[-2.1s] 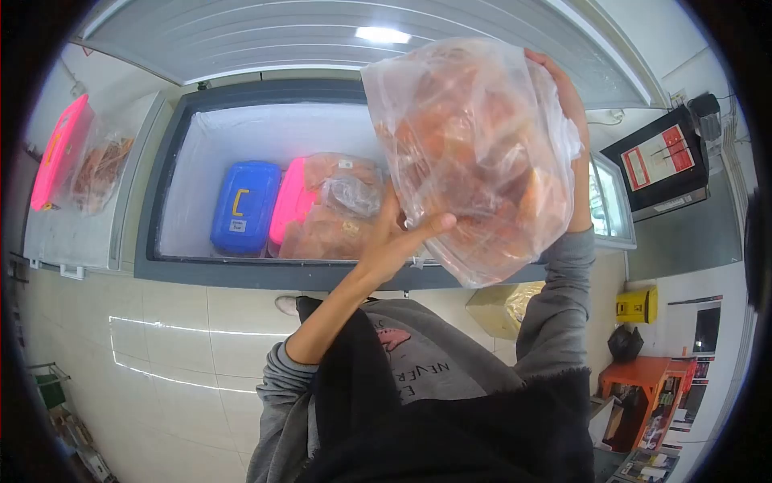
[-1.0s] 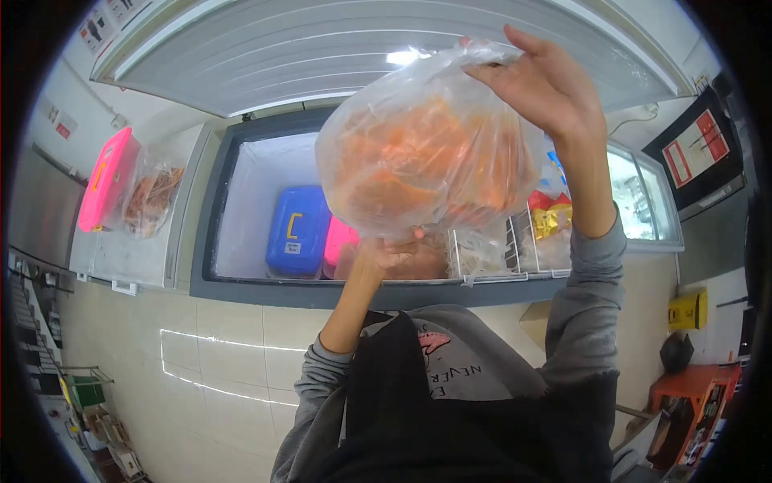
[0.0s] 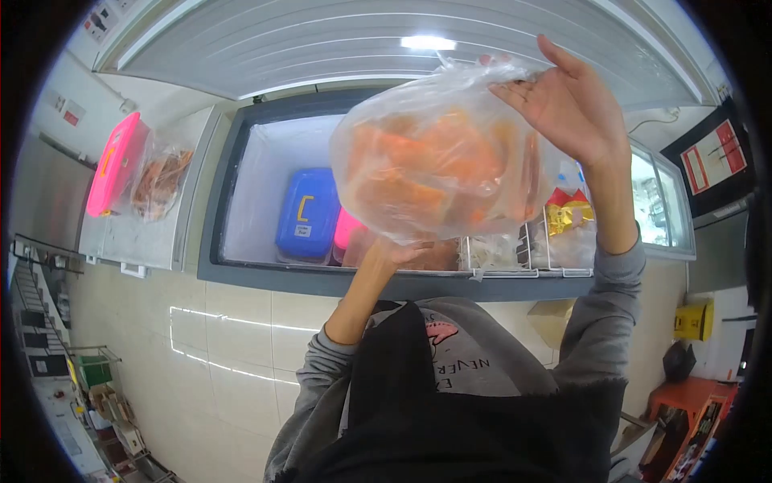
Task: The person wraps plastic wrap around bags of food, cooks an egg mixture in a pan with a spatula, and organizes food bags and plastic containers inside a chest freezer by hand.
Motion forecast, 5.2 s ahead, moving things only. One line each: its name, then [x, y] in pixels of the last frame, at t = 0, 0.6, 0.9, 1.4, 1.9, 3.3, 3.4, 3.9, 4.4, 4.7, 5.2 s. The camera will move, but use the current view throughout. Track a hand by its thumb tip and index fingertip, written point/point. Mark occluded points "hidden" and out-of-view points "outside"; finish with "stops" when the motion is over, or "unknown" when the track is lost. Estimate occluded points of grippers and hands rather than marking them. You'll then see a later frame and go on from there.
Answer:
large clear bag of orange food: [440, 163] [532, 181] [562, 220] [571, 228] stops
small crumpled clear bag of grayish food: [417, 202] [417, 202] [417, 202] [417, 202] [402, 195] [490, 155] [487, 149] [458, 137] stops
clear bag of salmon pieces with yellow label: [428, 256] [428, 256] [428, 256] [428, 256] [428, 256] [428, 256] [428, 256] [377, 220] [379, 227] [380, 224] [397, 181]
left hand: [395, 201]/[419, 202] [358, 229]/[360, 223] [302, 278]/[299, 272] [308, 248]/[307, 248] [313, 240]/[309, 243] stops
right hand: [533, 40]/[489, 49] [578, 139]/[576, 135] [580, 214]/[582, 200] [512, 212]/[513, 204] [397, 203]/[404, 179] [507, 151]/[504, 158] [505, 154]/[508, 169] [398, 221]/[395, 212] [398, 237]/[399, 229] [403, 232]/[408, 225] [420, 183]/[433, 164]

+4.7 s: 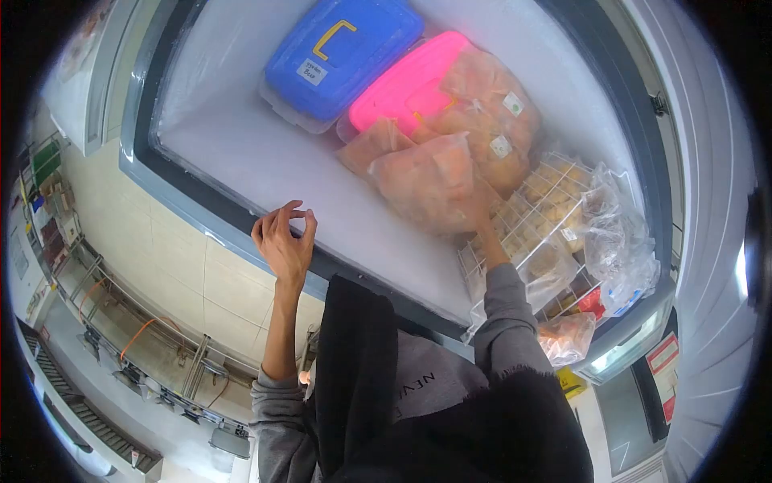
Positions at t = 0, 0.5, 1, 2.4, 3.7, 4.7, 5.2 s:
clear bag of salmon pieces with yellow label: [428, 181] [498, 138] [496, 148] [504, 145] [495, 136] [500, 139] [487, 140]
loose clump of orange salmon pieces: hidden [426, 150] [426, 150] [443, 172] [459, 186] [482, 176] [468, 162]
left hand: [307, 213]/[299, 205] [306, 213]/[298, 206] [311, 217]/[303, 208] [467, 128]/[458, 122] [454, 148]/[450, 143] [456, 152]/[452, 150] [438, 147]/[433, 149]
right hand: [446, 200]/[458, 186] [517, 156]/[551, 150] [423, 192]/[452, 174] [417, 175]/[456, 173] [458, 189]/[456, 175] [470, 200]/[476, 198] [457, 188]/[462, 179]

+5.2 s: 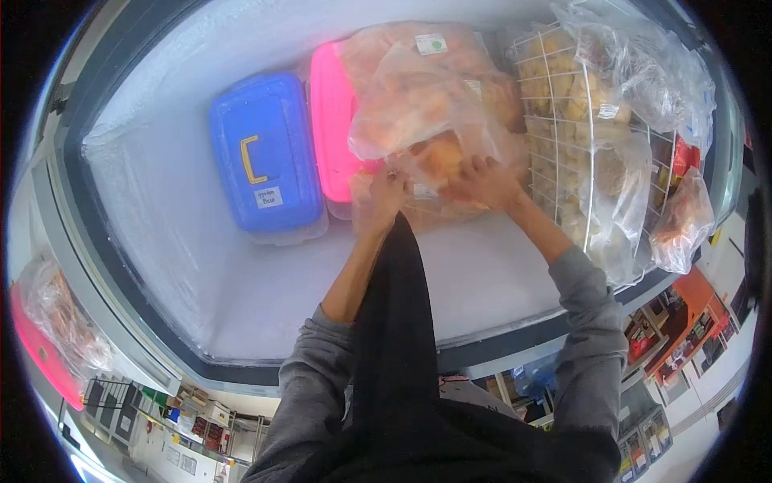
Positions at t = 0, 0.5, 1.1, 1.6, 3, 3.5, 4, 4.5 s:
clear bag of salmon pieces with yellow label: [428, 121] [430, 123] [431, 135] [443, 142] [419, 311] outside outside [192, 456]
left hand: [405, 168]/[405, 171] [408, 166]/[407, 168] [385, 179]/[401, 165] [379, 149]/[386, 148] [328, 319]/[326, 304] outside outside outside
right hand: [463, 181]/[458, 169] [449, 170]/[445, 151] [480, 192]/[474, 178] [517, 184]/[512, 170] [553, 264]/[533, 249] unknown

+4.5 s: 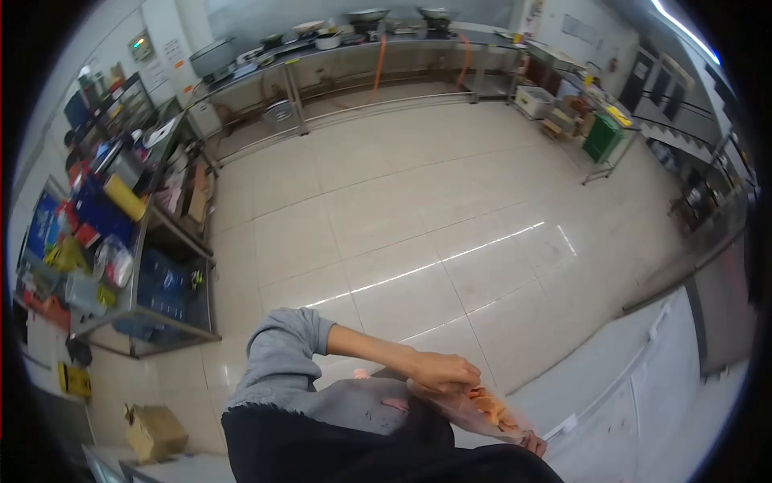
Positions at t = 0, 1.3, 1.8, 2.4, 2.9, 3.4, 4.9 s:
clear bag of salmon pieces with yellow label: [480, 411] [650, 428] [629, 429] [617, 444] stops
loose clump of orange salmon pieces: hidden hidden hidden [620, 459] [584, 479] stops
yellow roll of plastic wrap: [124, 197] [124, 197] [124, 197] [124, 197] [124, 197] [124, 197] [78, 199]
left hand: [460, 393]/[462, 389] [643, 407]/[643, 415] [618, 404]/[617, 408] [607, 441]/[600, 443] [521, 439]/[521, 438] [368, 448]/[372, 451] [121, 262]/[122, 270]
right hand: [526, 437]/[530, 432] [622, 458]/[623, 460] [602, 457]/[600, 460] [556, 438]/[551, 443] [428, 361]/[426, 362] [324, 359]/[322, 352] [88, 201]/[92, 200]

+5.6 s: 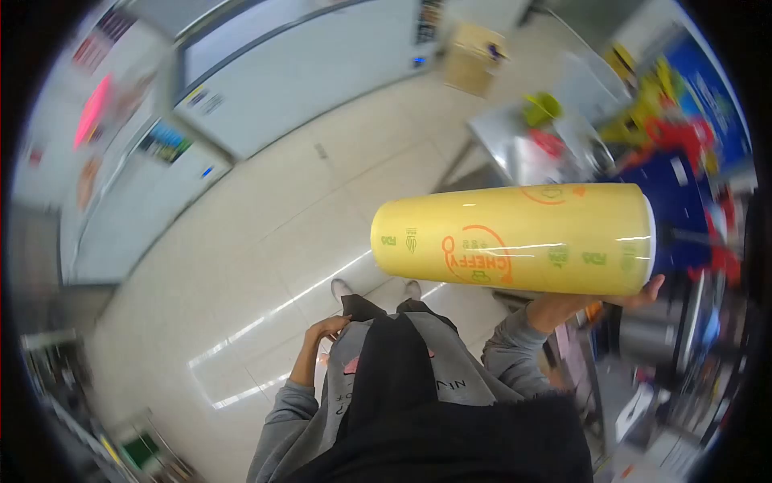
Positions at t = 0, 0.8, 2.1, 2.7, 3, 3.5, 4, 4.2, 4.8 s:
yellow roll of plastic wrap: [513, 239] [106, 310] [78, 216] [79, 221] stops
left hand: [350, 321]/[350, 318] [116, 341]/[101, 337] [70, 240]/[73, 239] [66, 224]/[66, 224] [67, 224]/[67, 220] [69, 231]/[67, 224] [69, 232]/[67, 227] [68, 231]/[66, 225] [69, 223]/[69, 217]
right hand: [644, 274]/[624, 257] [66, 260]/[80, 276] [65, 189]/[65, 197] [77, 205]/[77, 212] [76, 206]/[79, 206] [69, 222]/[68, 215] stops

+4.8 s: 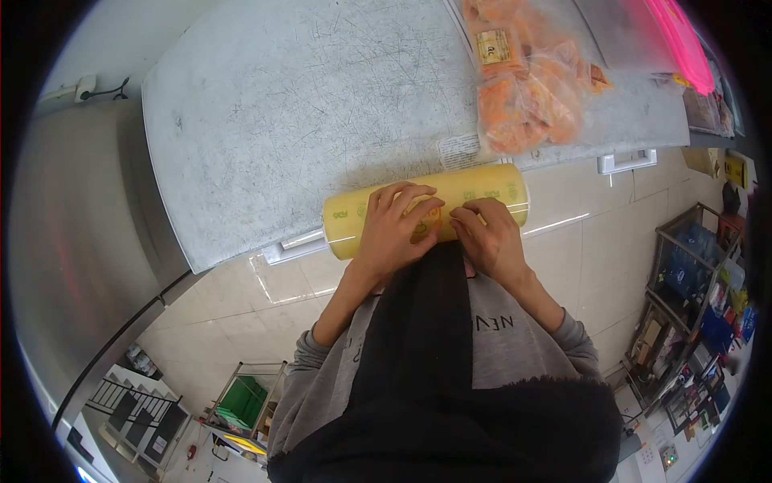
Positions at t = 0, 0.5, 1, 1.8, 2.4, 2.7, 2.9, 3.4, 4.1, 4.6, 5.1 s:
clear bag of salmon pieces with yellow label: [525, 76] [525, 76] [525, 76] [525, 76] [525, 76] [525, 76] [525, 76] [525, 76] [522, 74] [476, 78] [435, 102]
loose clump of orange salmon pieces: [598, 80] [598, 80] [598, 80] [598, 80] [598, 80] [598, 80] [598, 80] [598, 80] [558, 39] [474, 23] [406, 63]
left hand: [431, 227]/[440, 203] [437, 229]/[442, 214] [435, 255]/[442, 244] [414, 259]/[414, 249] [367, 248]/[372, 239] [370, 253]/[381, 244] [379, 254]/[386, 242] [411, 212]/[412, 190] [497, 85]/[475, 76] [497, 146]/[486, 115] [387, 89]/[389, 64]
right hand: [461, 228]/[459, 212] [454, 236]/[458, 221] [467, 244]/[463, 227] [491, 248]/[485, 233] [511, 240]/[512, 232] [512, 242]/[513, 235] [519, 248]/[526, 239] [611, 106]/[619, 94] [562, 57]/[560, 58] [476, 44]/[477, 43] [435, 76]/[423, 64]

